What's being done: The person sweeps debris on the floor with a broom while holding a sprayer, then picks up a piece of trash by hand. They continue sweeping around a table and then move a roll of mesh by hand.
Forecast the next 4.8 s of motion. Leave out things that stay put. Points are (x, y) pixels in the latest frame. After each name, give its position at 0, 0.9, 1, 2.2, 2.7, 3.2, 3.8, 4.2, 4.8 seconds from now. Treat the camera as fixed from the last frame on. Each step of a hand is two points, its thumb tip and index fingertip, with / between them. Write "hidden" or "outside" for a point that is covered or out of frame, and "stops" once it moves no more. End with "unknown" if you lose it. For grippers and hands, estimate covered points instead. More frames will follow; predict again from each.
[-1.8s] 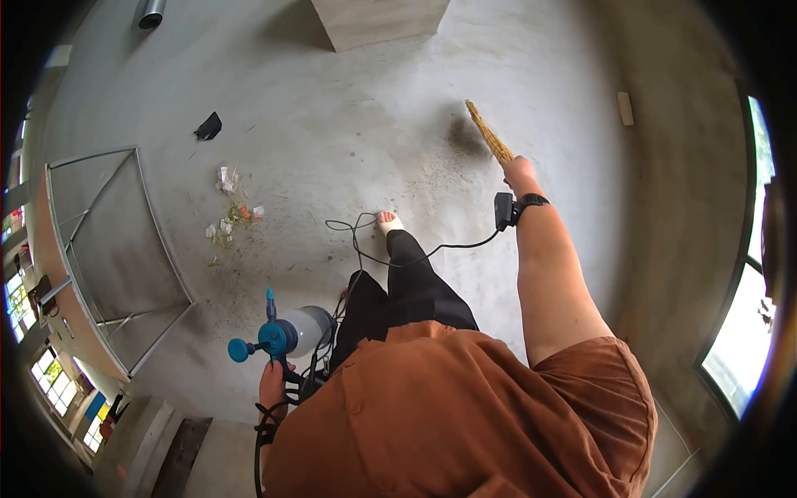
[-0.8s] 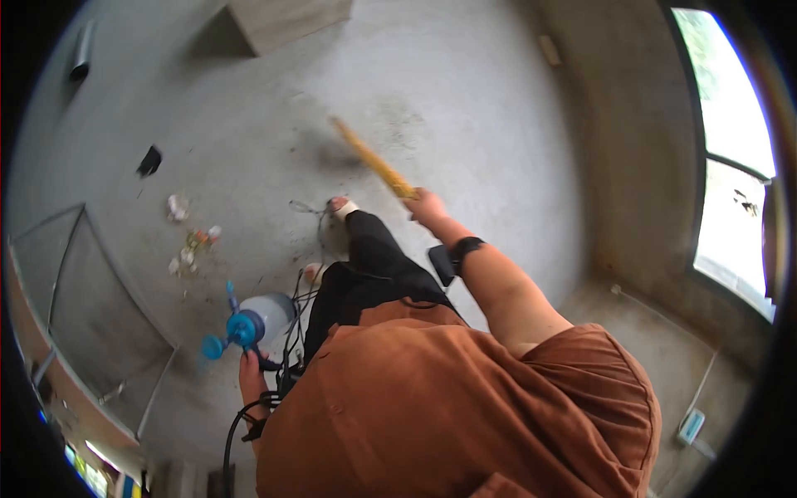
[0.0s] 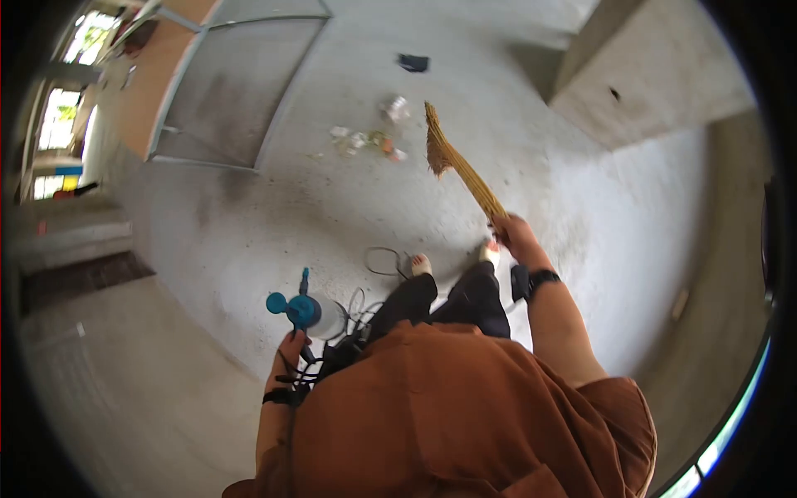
straw hand broom: (458, 164) (470, 188) (465, 189) (352, 231) (363, 145) (408, 161) (399, 207) (387, 187) (289, 205)
pump sprayer with blue top: (310, 312) (325, 311) (325, 310) (335, 343) (330, 336) (327, 330) (323, 303) (335, 312) (336, 310)
left hand: (300, 330)/(307, 338) (326, 320)/(340, 328) (325, 321)/(342, 328) (331, 361)/(342, 368) (324, 353)/(336, 359) (318, 347)/(328, 351) (315, 324)/(325, 323) (332, 327)/(345, 328) (344, 327)/(348, 325)
right hand: (497, 217)/(493, 222) (495, 212)/(500, 224) (493, 207)/(496, 220) (378, 238)/(391, 240) (396, 172)/(405, 167) (437, 190)/(446, 185) (425, 214)/(435, 215) (411, 191)/(425, 191) (317, 181)/(328, 180)

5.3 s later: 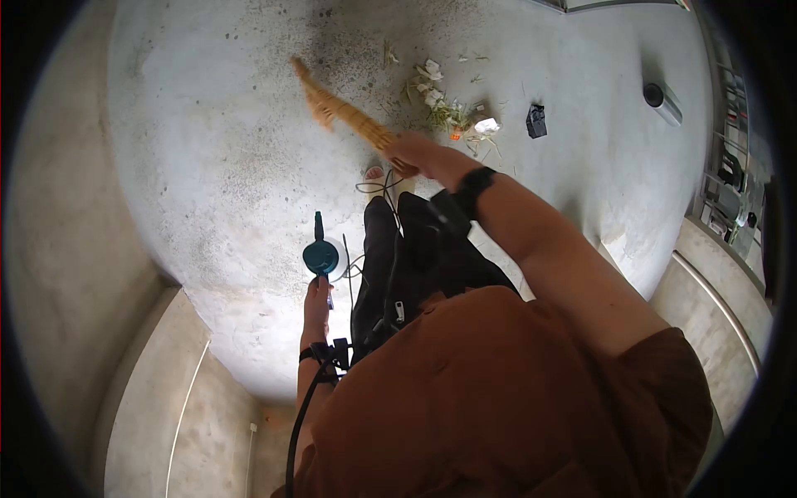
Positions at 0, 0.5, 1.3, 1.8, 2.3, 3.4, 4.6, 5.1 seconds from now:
straw hand broom: (346, 113) (411, 100) (387, 58) (526, 88) (376, 91) (394, 143) (489, 166) (579, 175)
pump sprayer with blue top: (323, 258) (336, 259) (339, 227) (337, 222) (337, 227) (335, 232) (357, 231) (409, 221)
pile of paper and vegetable scraps: (448, 110) (452, 106) (485, 93) (487, 111) (486, 118) (486, 118) (488, 115) (546, 97)
left hand: (322, 278)/(328, 281) (337, 282)/(341, 282) (334, 253)/(337, 255) (336, 246)/(337, 246) (336, 250)/(337, 251) (333, 256)/(334, 256) (353, 254)/(347, 253) (402, 243)/(394, 240)
right hand: (384, 156)/(388, 153) (432, 143)/(437, 143) (404, 82)/(409, 88) (532, 144)/(531, 145) (398, 129)/(401, 132) (420, 181)/(424, 180) (507, 194)/(510, 196) (575, 217)/(574, 220)

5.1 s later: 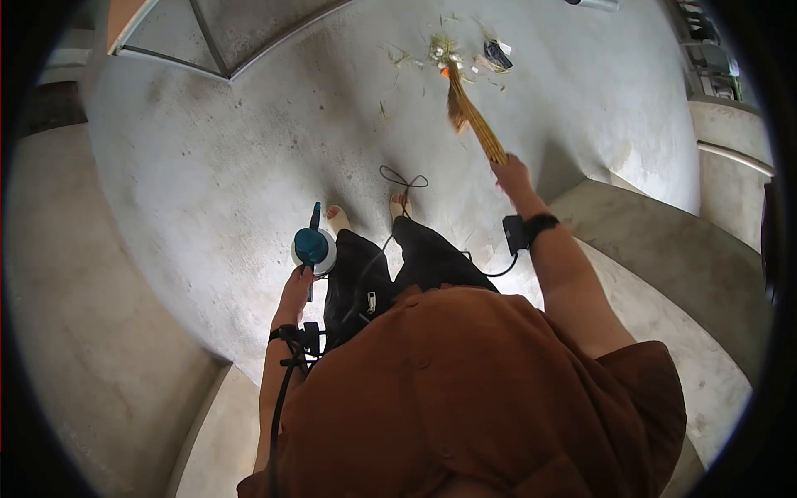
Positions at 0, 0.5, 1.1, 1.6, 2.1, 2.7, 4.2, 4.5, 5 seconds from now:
straw hand broom: (473, 116) (490, 181) (436, 117) (283, 76) (205, 117) (251, 62) (254, 94) (329, 30) (292, 17)
pump sprayer with blue top: (313, 248) (294, 230) (231, 223) (194, 207) (189, 196) (205, 204) (203, 158) (208, 150) (223, 113)
left hand: (307, 269)/(311, 268) (286, 255)/(286, 251) (224, 241)/(234, 247) (186, 216)/(201, 230) (180, 209)/(194, 213) (197, 215)/(208, 223) (191, 168)/(201, 178) (196, 159)/(204, 170) (206, 121)/(212, 132)
right hand: (494, 162)/(500, 165) (510, 213)/(512, 216) (459, 155)/(465, 161) (313, 99)/(327, 103) (227, 125)/(236, 122) (262, 84)/(267, 75) (293, 94)/(295, 93) (346, 64)/(349, 60) (324, 31)/(325, 28)

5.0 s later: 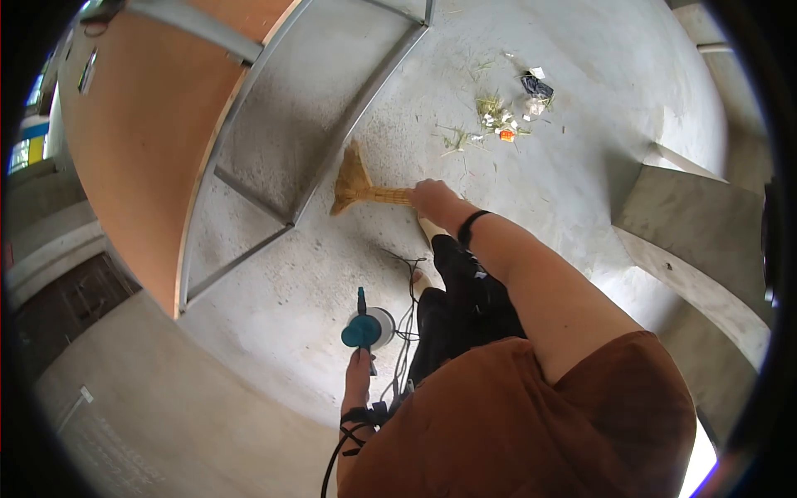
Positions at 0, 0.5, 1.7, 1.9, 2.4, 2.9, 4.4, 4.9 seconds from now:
straw hand broom: (367, 192) (508, 76) (542, 193) (484, 119) (316, 82) (331, 78) (493, 13) (478, 50)
pump sprayer with blue top: (367, 329) (360, 289) (299, 226) (293, 225) (273, 235) (282, 259) (294, 195) (299, 178)
left hand: (362, 350)/(369, 349) (350, 311)/(356, 311) (289, 249)/(296, 255) (287, 246)/(290, 252) (268, 252)/(276, 262) (273, 280)/(272, 287) (284, 218)/(280, 222) (284, 200)/(281, 206)
right hand: (422, 202)/(418, 195) (530, 126)/(528, 118) (555, 249)/(558, 248) (511, 184)/(515, 180) (335, 111)/(343, 106) (351, 101)/(355, 97) (496, 45)/(498, 51) (484, 96)/(492, 93)

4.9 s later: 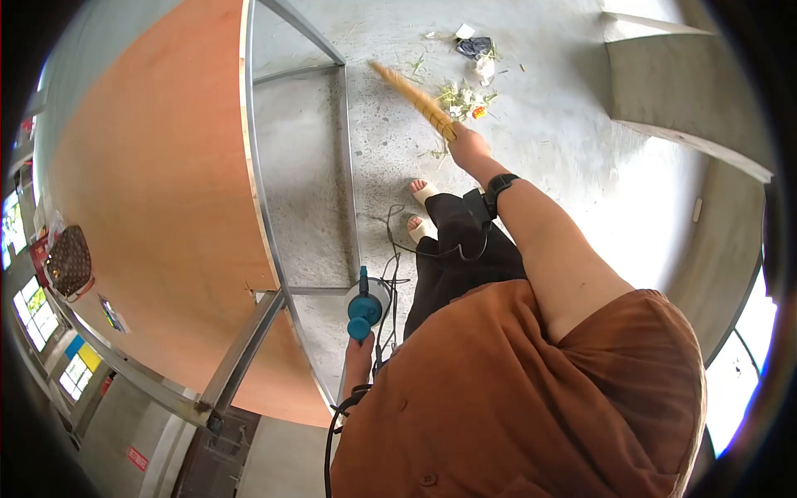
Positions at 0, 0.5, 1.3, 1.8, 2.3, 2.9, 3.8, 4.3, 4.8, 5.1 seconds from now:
straw hand broom: (417, 98) (426, 205) (541, 241) (509, 173) (524, 184) (562, 229) (450, 201) (436, 123) (420, 92) (476, 99)
pump sprayer with blue top: (365, 308) (364, 313) (358, 320) (368, 316) (372, 314) (389, 302) (408, 286) (415, 277) stops
pile of paper and vegetable scraps: (470, 96) (470, 96) (470, 96) (466, 99) (461, 65) stops
left hand: (369, 332)/(367, 333) (365, 336)/(360, 330) (357, 343)/(350, 336) (366, 342)/(359, 334) (370, 339)/(366, 333) (381, 330)/(380, 318) (412, 308)/(414, 307) (421, 299)/(421, 297) (417, 300)/(416, 298) (420, 294)/(420, 296)
right hand: (452, 146)/(456, 133) (457, 230)/(458, 227) (531, 277)/(531, 274) (504, 194)/(503, 197) (529, 232)/(529, 232) (562, 268)/(563, 271) (489, 218)/(493, 208) (491, 165)/(490, 157) (462, 121)/(460, 112) (527, 151)/(526, 143)

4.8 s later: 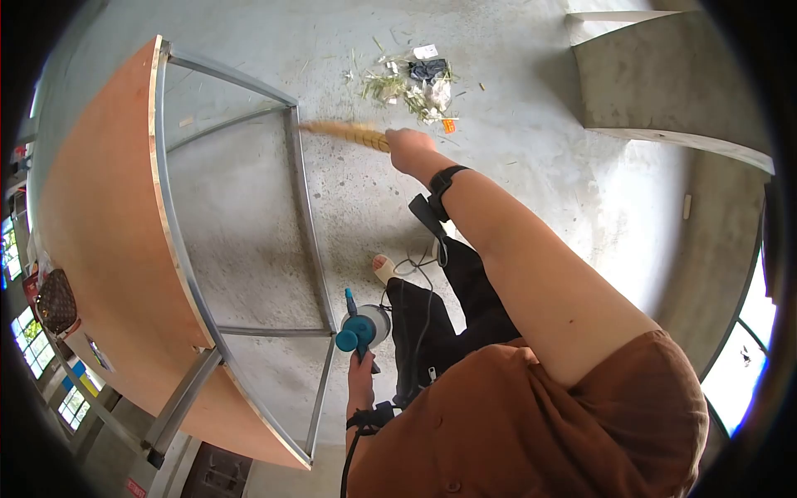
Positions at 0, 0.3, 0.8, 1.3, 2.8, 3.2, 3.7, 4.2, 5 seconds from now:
straw hand broom: (349, 132) (408, 131) (589, 250) (583, 274) (511, 129) (511, 104) (590, 243) (578, 303) (611, 262)
pump sprayer with blue top: (362, 329) (364, 327) (379, 281) (407, 244) (335, 174) (332, 167) (438, 188) (461, 202) (508, 196)
pile of paper and vegetable scraps: (410, 92) (410, 92) (410, 92) (410, 92) (413, 88) (382, 62) (389, 63) stops
black plastic wrapper: (427, 68) (427, 68) (427, 68) (427, 68) (427, 68) (410, 31) (413, 24) stops
left hand: (368, 353)/(369, 350) (369, 347)/(372, 348) (378, 309)/(375, 312) (389, 266)/(384, 273) (320, 202)/(317, 207) (319, 189)/(312, 199) (421, 201)/(412, 206) (447, 214)/(432, 208) (501, 210)/(486, 201)
right hand: (397, 159)/(396, 148) (473, 182)/(473, 172) (584, 285)/(584, 292) (578, 285)/(573, 294) (493, 148)/(493, 152) (519, 161)/(521, 160) (585, 272)/(578, 276) (569, 312)/(563, 318) (595, 290)/(597, 291)

